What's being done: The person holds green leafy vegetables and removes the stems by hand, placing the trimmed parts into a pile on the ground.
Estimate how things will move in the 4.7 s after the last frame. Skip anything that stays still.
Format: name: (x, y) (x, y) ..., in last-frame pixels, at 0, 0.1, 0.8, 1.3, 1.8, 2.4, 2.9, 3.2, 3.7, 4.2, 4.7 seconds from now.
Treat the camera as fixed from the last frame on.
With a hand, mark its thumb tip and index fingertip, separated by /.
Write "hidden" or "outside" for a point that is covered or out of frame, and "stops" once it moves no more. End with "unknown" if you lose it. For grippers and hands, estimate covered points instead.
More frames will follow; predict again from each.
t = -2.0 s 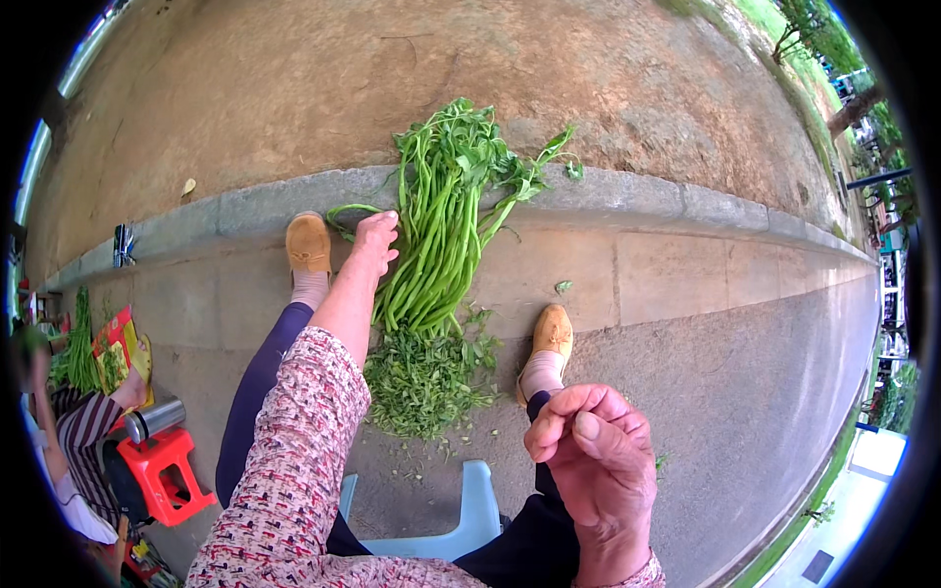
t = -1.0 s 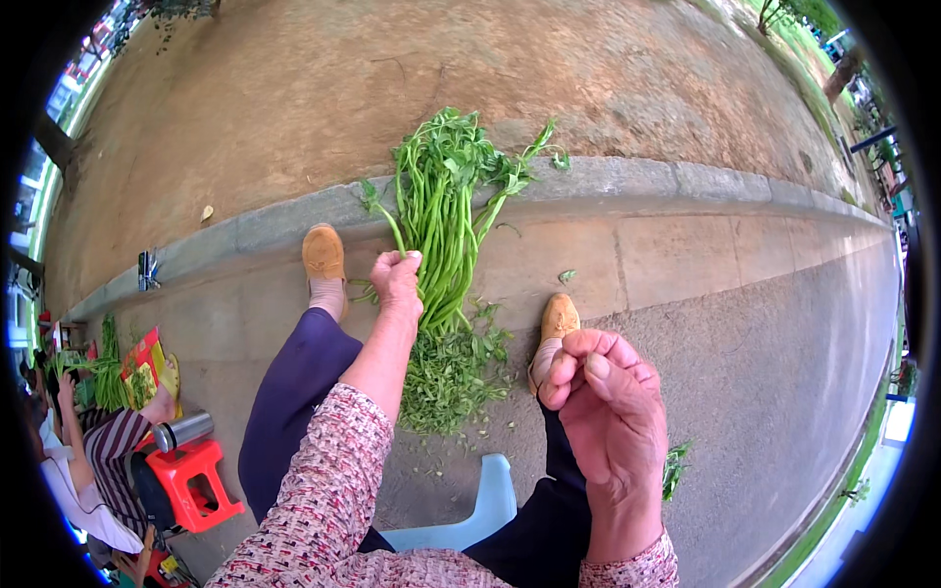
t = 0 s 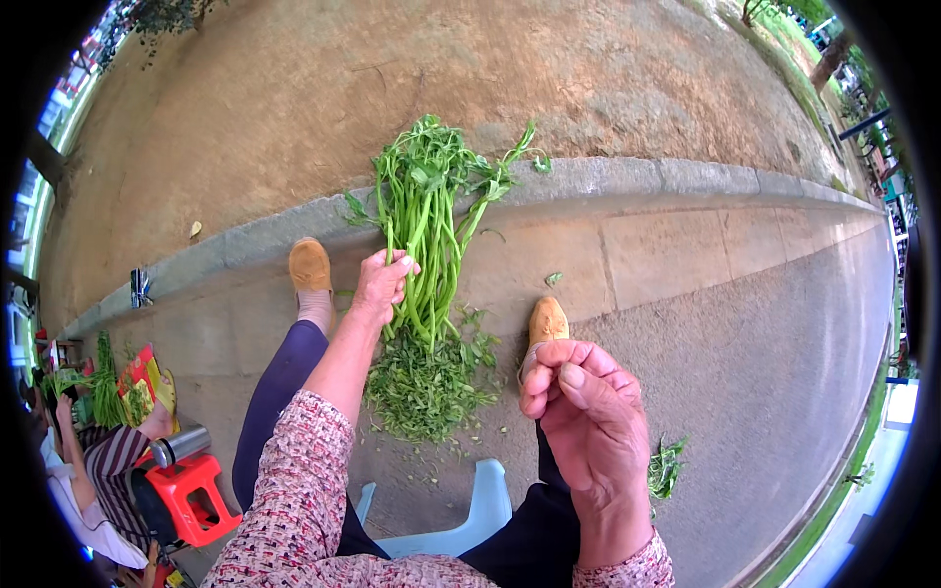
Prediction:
small bunch of water spinach stalks: (400, 247) (399, 256) (347, 273) (286, 264) (351, 241) (413, 260) (267, 307) (135, 372) (153, 469) (198, 463) (217, 458)
left hand: (410, 258)/(407, 257) (397, 257)/(394, 258) (337, 262)/(341, 265) (274, 290)/(279, 291) (367, 276)/(360, 270) (426, 284)/(417, 279) (259, 301)/(270, 299) (134, 388)/(147, 384) (156, 490)/(171, 487) (199, 473)/(209, 463) (197, 454)/(201, 454)
right hand: (575, 367)/(547, 352) (571, 364)/(543, 349) (565, 354)/(540, 340) (560, 357)/(536, 341) (558, 359)/(531, 345) (549, 377)/(516, 360) (570, 354)/(550, 338) (537, 353)/(518, 339) (409, 486)/(380, 446) (407, 498)/(404, 497) (404, 470)/(396, 464)

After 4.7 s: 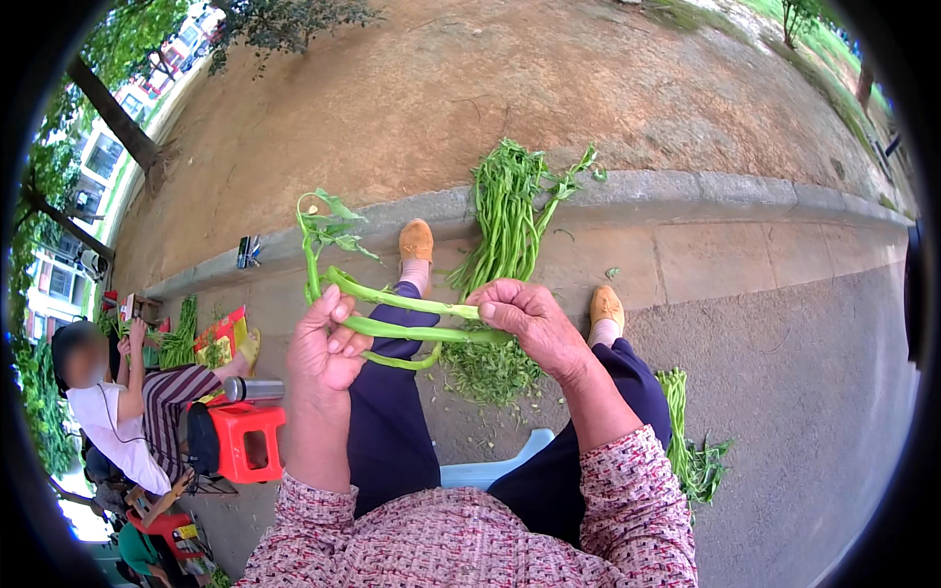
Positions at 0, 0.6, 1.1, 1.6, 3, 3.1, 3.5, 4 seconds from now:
small bunch of water spinach stalks: (346, 294) (349, 295) (362, 284) (362, 288) (356, 293) (356, 293) (353, 290) (359, 295)
left hand: (330, 289)/(334, 288) (325, 284)/(335, 279) (344, 292)/(355, 261) (335, 289)/(340, 267) (328, 283)/(340, 272) (331, 283)/(340, 273) (346, 289)/(356, 279) (363, 298)/(373, 288)
right hand: (483, 310)/(476, 316) (481, 306)/(482, 319) (482, 311)/(478, 321) (483, 307)/(484, 319) (511, 281)/(508, 267) (509, 288)/(506, 275) (465, 326)/(469, 312) (473, 337)/(469, 332)

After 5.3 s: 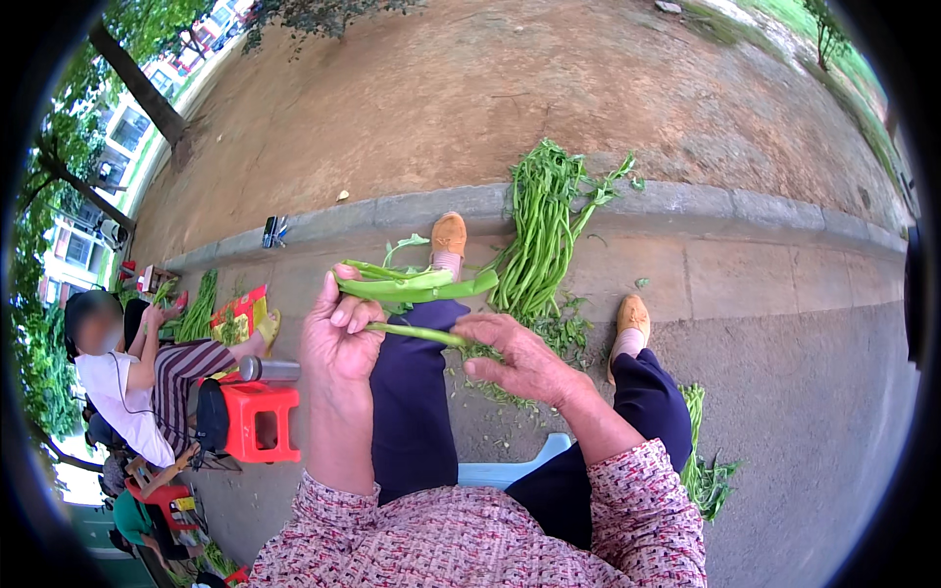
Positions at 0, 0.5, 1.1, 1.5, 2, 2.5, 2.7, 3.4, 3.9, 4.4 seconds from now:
small bunch of water spinach stalks: (382, 288) (395, 276) (416, 308) (426, 311) (412, 308) (412, 303) (408, 297) (432, 305) (343, 314) (304, 326)
left hand: (324, 272)/(336, 271) (337, 271)/(370, 258) (390, 292)/(402, 281) (376, 278)/(398, 272) (349, 274)/(371, 262) (355, 267)/(372, 255) (360, 267)/(376, 257) (369, 312)/(398, 285) (281, 289)/(296, 275) (242, 307)/(253, 295)
right hand: (472, 368)/(460, 331) (488, 359)/(479, 357) (535, 305)/(523, 294) (497, 330)/(503, 349) (503, 335)/(500, 354) (506, 331)/(504, 353) (503, 328)/(503, 340) (350, 441)/(348, 307) (620, 399)/(615, 366) (552, 392)/(550, 372)

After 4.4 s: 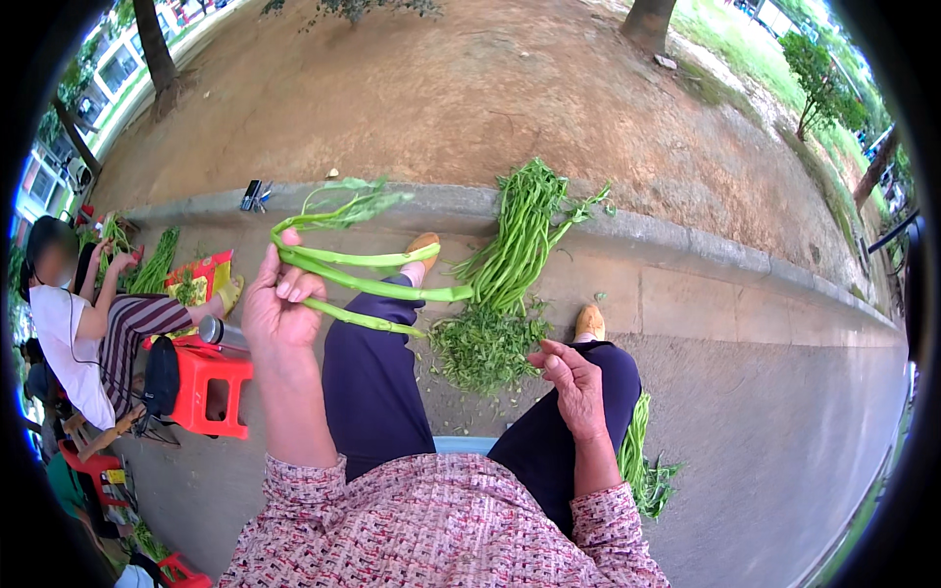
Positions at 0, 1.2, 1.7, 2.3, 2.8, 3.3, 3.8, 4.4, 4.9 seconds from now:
small bunch of water spinach stalks: (331, 272) (341, 298) (323, 308) (337, 309) (342, 305) (312, 288) (307, 293) (328, 309) (326, 304)
left hand: (268, 242)/(285, 232) (283, 251)/(297, 240) (272, 263)/(291, 248) (286, 265)/(302, 255) (285, 277)/(302, 265) (248, 273)/(264, 262) (250, 270)/(259, 258) (273, 264)/(286, 255) (290, 279)/(315, 260)
right hand: (550, 358)/(543, 345) (455, 394)/(436, 380) (430, 423)/(415, 415) (436, 414)/(428, 408) (452, 392)/(459, 397) (498, 371)/(490, 382) (488, 357)/(515, 322) (468, 369)/(456, 369) (500, 385)/(501, 343)

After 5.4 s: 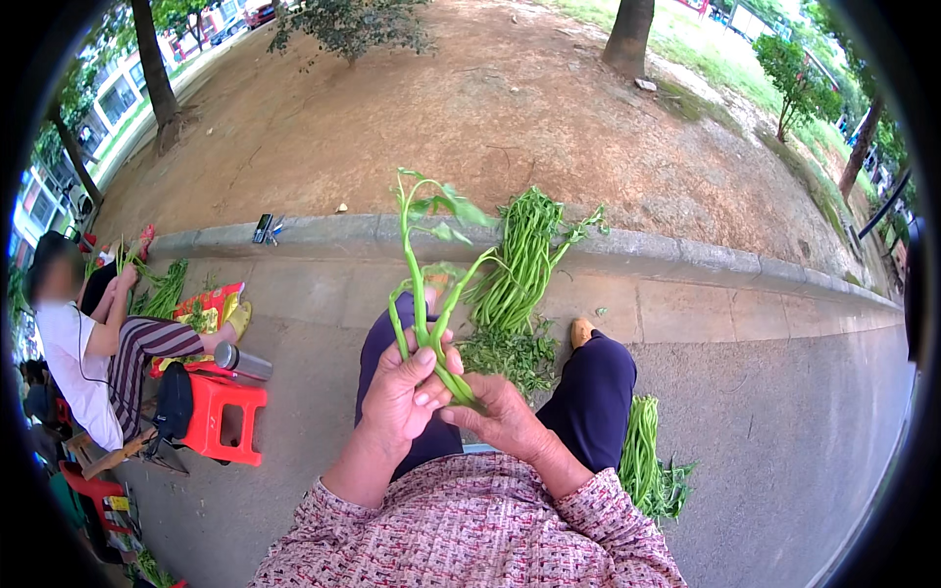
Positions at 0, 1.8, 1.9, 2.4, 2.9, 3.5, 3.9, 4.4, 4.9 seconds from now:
small bunch of water spinach stalks: (423, 316) (506, 323) (494, 322) (520, 363) (510, 358) (472, 393) stops
left hand: (427, 351)/(444, 335) (506, 412)/(548, 348) (517, 404)/(547, 337) (518, 393)/(524, 375) (506, 400)/(508, 385) (465, 399)/(476, 384) stops
right hand: (444, 416)/(447, 398) (504, 397)/(503, 395) (507, 399)/(503, 386) (538, 365)/(544, 343) (512, 360)/(507, 360) (467, 407)/(466, 402) (469, 416)/(468, 408) (477, 421)/(467, 407) (476, 422)/(473, 410)

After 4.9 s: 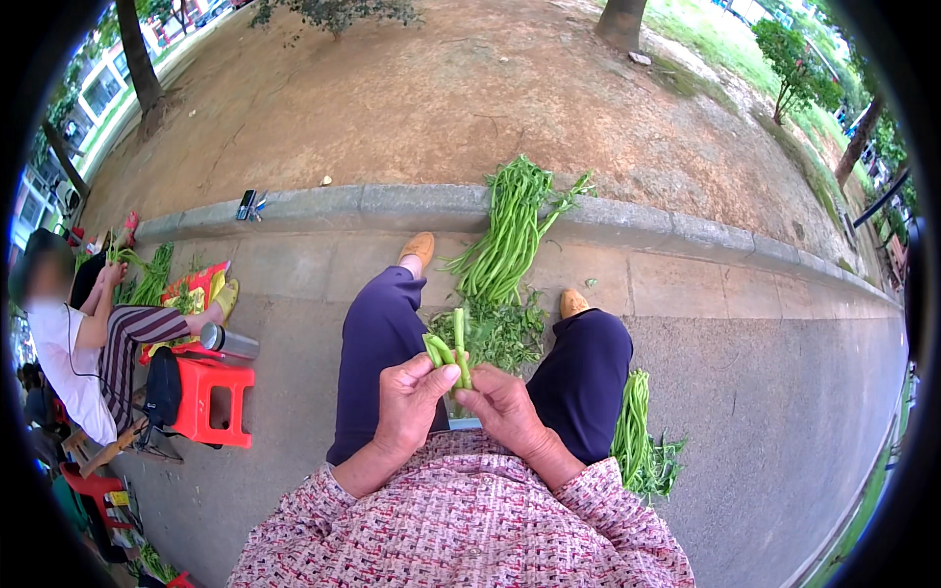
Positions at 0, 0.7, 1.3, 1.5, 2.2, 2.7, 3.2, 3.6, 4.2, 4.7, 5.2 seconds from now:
small bunch of water spinach stalks: (454, 370) (448, 370) (451, 365) (424, 359) (316, 362) (316, 365) (312, 369) (312, 368) (316, 372) stops
left hand: (452, 369)/(461, 356) (446, 364)/(455, 357) (450, 362)/(466, 357) (410, 340)/(425, 338) (166, 336)/(176, 328) (163, 346)/(172, 342) (160, 353)/(167, 354) (163, 354)/(170, 351) (164, 365)/(170, 368) (166, 382)/(171, 381) (171, 379)/(177, 376)
right hand: (461, 397)/(457, 384) (461, 400)/(450, 381) (458, 395)/(453, 371) (445, 395)/(445, 363) (503, 382)/(502, 360) (478, 387)/(478, 385) (433, 370)/(435, 369) (415, 371)/(413, 364) (483, 339)/(483, 341) (503, 339)/(515, 314) (472, 330)/(471, 321)

